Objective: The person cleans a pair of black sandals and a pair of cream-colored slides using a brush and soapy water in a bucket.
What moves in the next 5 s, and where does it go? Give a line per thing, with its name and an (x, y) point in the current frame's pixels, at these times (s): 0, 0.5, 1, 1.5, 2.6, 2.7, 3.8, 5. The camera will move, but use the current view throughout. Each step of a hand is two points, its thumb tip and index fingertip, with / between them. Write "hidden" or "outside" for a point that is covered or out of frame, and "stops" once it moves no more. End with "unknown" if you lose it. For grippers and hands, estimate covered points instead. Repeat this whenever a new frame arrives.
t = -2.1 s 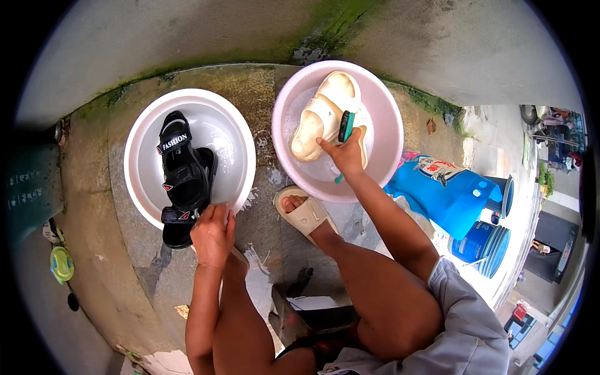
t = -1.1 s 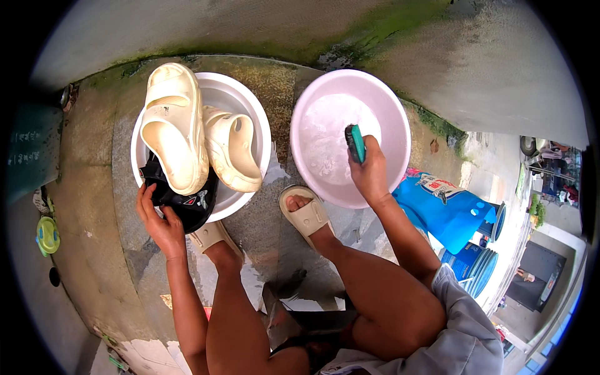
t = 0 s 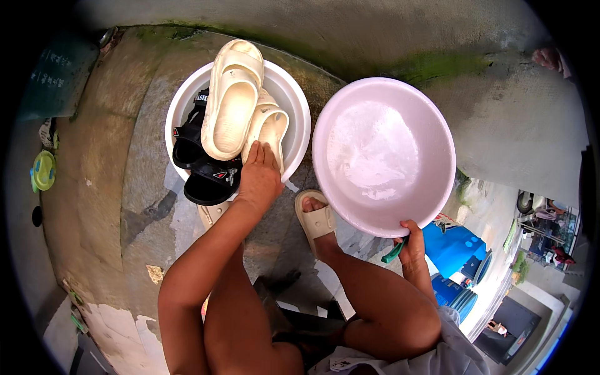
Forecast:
cream slide sandal: (266, 131) (260, 146) (269, 142) (268, 142) (267, 131) (263, 128) (262, 136) (262, 136)
green scrub brush: (394, 251) (417, 233) (439, 220) (436, 226) (474, 192) hidden hidden (505, 148)
pink plastic basin: (383, 157) (365, 106) (362, 53) (392, 70) (376, 155) (376, 155) (363, 150) (264, 50)
left hand: (280, 175)/(269, 149) (284, 177)/(281, 157) (287, 177)/(280, 153) (285, 178)/(278, 160) (276, 174)/(269, 156) (274, 177)/(267, 156) (318, 169)/(316, 169) (157, 149)/(155, 134)
right hand: (405, 218)/(402, 216) (431, 178)/(436, 163) (463, 151)/(484, 124) (466, 175)/(472, 164) (480, 177)/(482, 174) (559, 145)/(556, 144) unknown

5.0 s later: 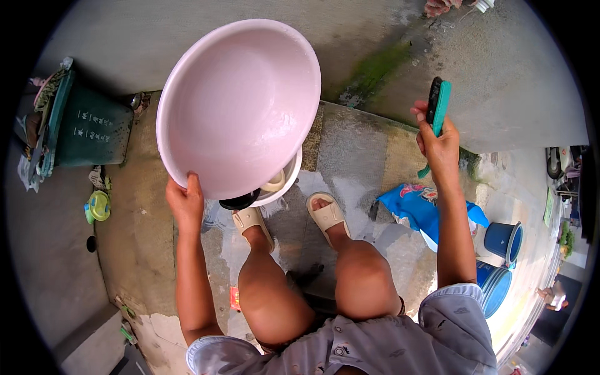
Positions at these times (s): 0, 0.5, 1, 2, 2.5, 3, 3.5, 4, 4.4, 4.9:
cream slide sandal: (275, 180) (275, 180) (275, 180) (275, 180) (273, 154) (277, 167) (290, 169) (292, 149) (269, 140) (270, 154)
green scrub brush: (437, 108) (374, 190) (355, 202) (356, 221) stops
pink plastic basin: (239, 109) (206, 135) (157, 227) (188, 244) stops
left hand: (194, 175)/(192, 167) (165, 208)/(148, 194) (183, 259)/(182, 256) (222, 235)/(228, 239) (264, 181)/(261, 182) (260, 186)/(262, 186) (261, 187)/(259, 158) (284, 184)/(274, 150) (281, 185)/(271, 156) (269, 179)/(275, 167)
right hand: (420, 111)/(416, 104) (373, 200)/(376, 189) (352, 210)/(357, 196) (415, 203)/(410, 200) (422, 201)/(417, 198) (425, 202)/(421, 199) (450, 215)/(449, 216) (283, 159)/(286, 139) (278, 163)/(281, 146) (269, 156)/(269, 140)

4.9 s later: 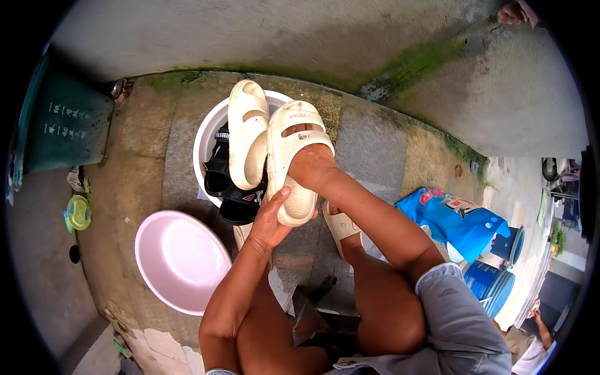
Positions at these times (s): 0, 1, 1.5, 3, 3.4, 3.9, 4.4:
cream slide sandal: (298, 159) (275, 155) (276, 147) (253, 147) (275, 154) (280, 156) (288, 184)
green scrub brush: (376, 230) (376, 230) (343, 176) (266, 164) (279, 159) (315, 187) (297, 157)
left hand: (285, 187)/(289, 170) (250, 179)/(278, 166) (246, 170)/(277, 155) (241, 169)/(261, 156) (261, 174)/(270, 161) (259, 176)/(270, 165) (286, 212)/(273, 177)
right hand: (284, 157)/(282, 137) (362, 201)/(368, 188) (344, 190)/(345, 164) (303, 197)/(288, 162) (308, 186)/(293, 154) (347, 207)/(334, 185) (309, 172)/(302, 142)

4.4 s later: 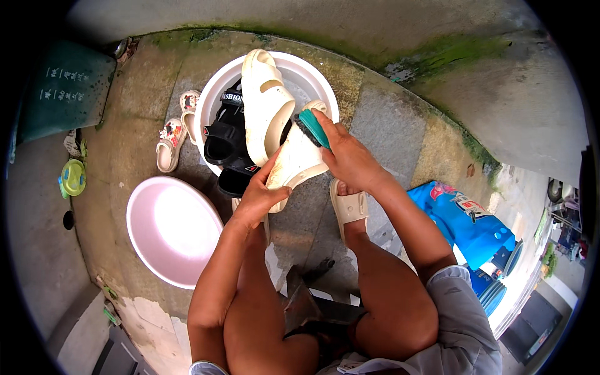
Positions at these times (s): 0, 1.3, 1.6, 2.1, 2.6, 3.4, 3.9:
cream slide sandal: (298, 157) (286, 164) (299, 160) (295, 159) (302, 159) (289, 159) (291, 163)
green scrub brush: (313, 129) (290, 141) (311, 110) (272, 193) (308, 112) (280, 176) (313, 115)
left hand: (292, 188)/(281, 148) (284, 191)/(278, 158) (288, 191)/(283, 159) (282, 195)/(277, 160) (293, 200)/(281, 157) (271, 200)/(271, 168) (273, 200)/(272, 165)
right hand: (323, 147)/(319, 113) (298, 153)/(292, 127) (313, 128)/(312, 105) (284, 184)/(269, 159) (303, 141)/(299, 112) (291, 175)/(281, 149) (309, 126)/(310, 107)

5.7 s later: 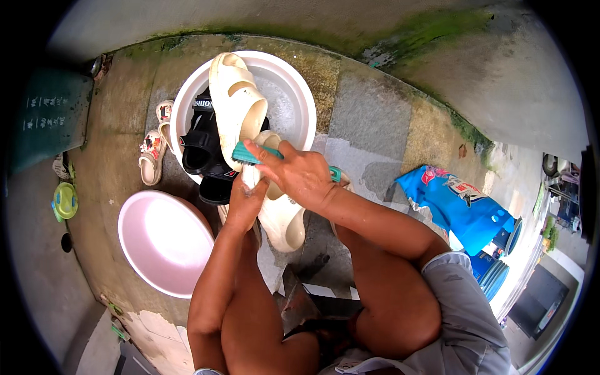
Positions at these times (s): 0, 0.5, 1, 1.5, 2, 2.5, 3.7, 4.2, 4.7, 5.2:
cream slide sandal: (279, 204) (280, 199) (281, 200) (279, 197) (273, 206) (274, 207) (265, 213) (276, 206) (277, 210) (290, 191)
green scrub brush: (253, 155) (249, 151) (256, 155) (294, 126) (280, 158) (311, 144) (270, 177) (290, 148) (287, 156) (304, 131)
left hand: (268, 176)/(266, 165) (269, 174)/(270, 161) (269, 175)/(268, 161) (280, 178)/(271, 159) (278, 180)/(271, 161) (277, 183)/(272, 167) (272, 185)/(268, 168) (270, 175)/(262, 152) (271, 175)/(266, 156) (287, 178)/(270, 155)
right hand: (264, 172)/(251, 143) (262, 166)/(248, 138) (268, 165)/(255, 137) (294, 137)/(289, 113) (294, 155)/(283, 138) (313, 149)/(306, 133) (288, 175)/(280, 155) (299, 157)/(291, 137) (300, 157)/(291, 140) (311, 139)/(304, 123)

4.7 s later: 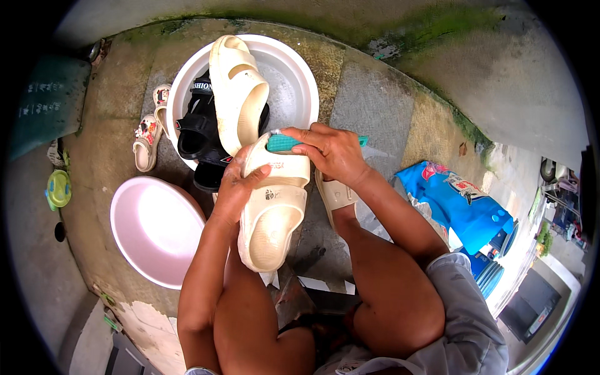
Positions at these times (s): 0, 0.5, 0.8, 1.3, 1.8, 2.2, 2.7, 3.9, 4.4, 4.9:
cream slide sandal: (274, 200) (289, 179) (288, 205) (285, 200) (282, 179) (278, 157) (269, 168) (285, 196) (280, 191) (262, 181)
green scrub brush: (286, 143) (304, 118) (276, 151) (270, 169) (272, 141) (242, 170) (251, 147) (255, 138) (262, 135) (276, 153)
left hand: (269, 162)/(264, 143) (286, 166)/(268, 141) (272, 159)/(274, 150) (270, 183)/(269, 169) (264, 158)/(260, 147) (262, 160)/(258, 149) (261, 157)/(259, 147) (246, 151)/(248, 150) (242, 150)/(245, 149) (218, 146)/(224, 145)
right hand: (300, 145)/(291, 126) (312, 126)/(305, 110) (286, 159)/(281, 138) (283, 172)/(272, 149) (289, 154)/(281, 120) (271, 177)/(253, 145) (279, 157)/(269, 127) (279, 154)/(264, 127) (284, 152)/(270, 127) (293, 161)/(281, 138)

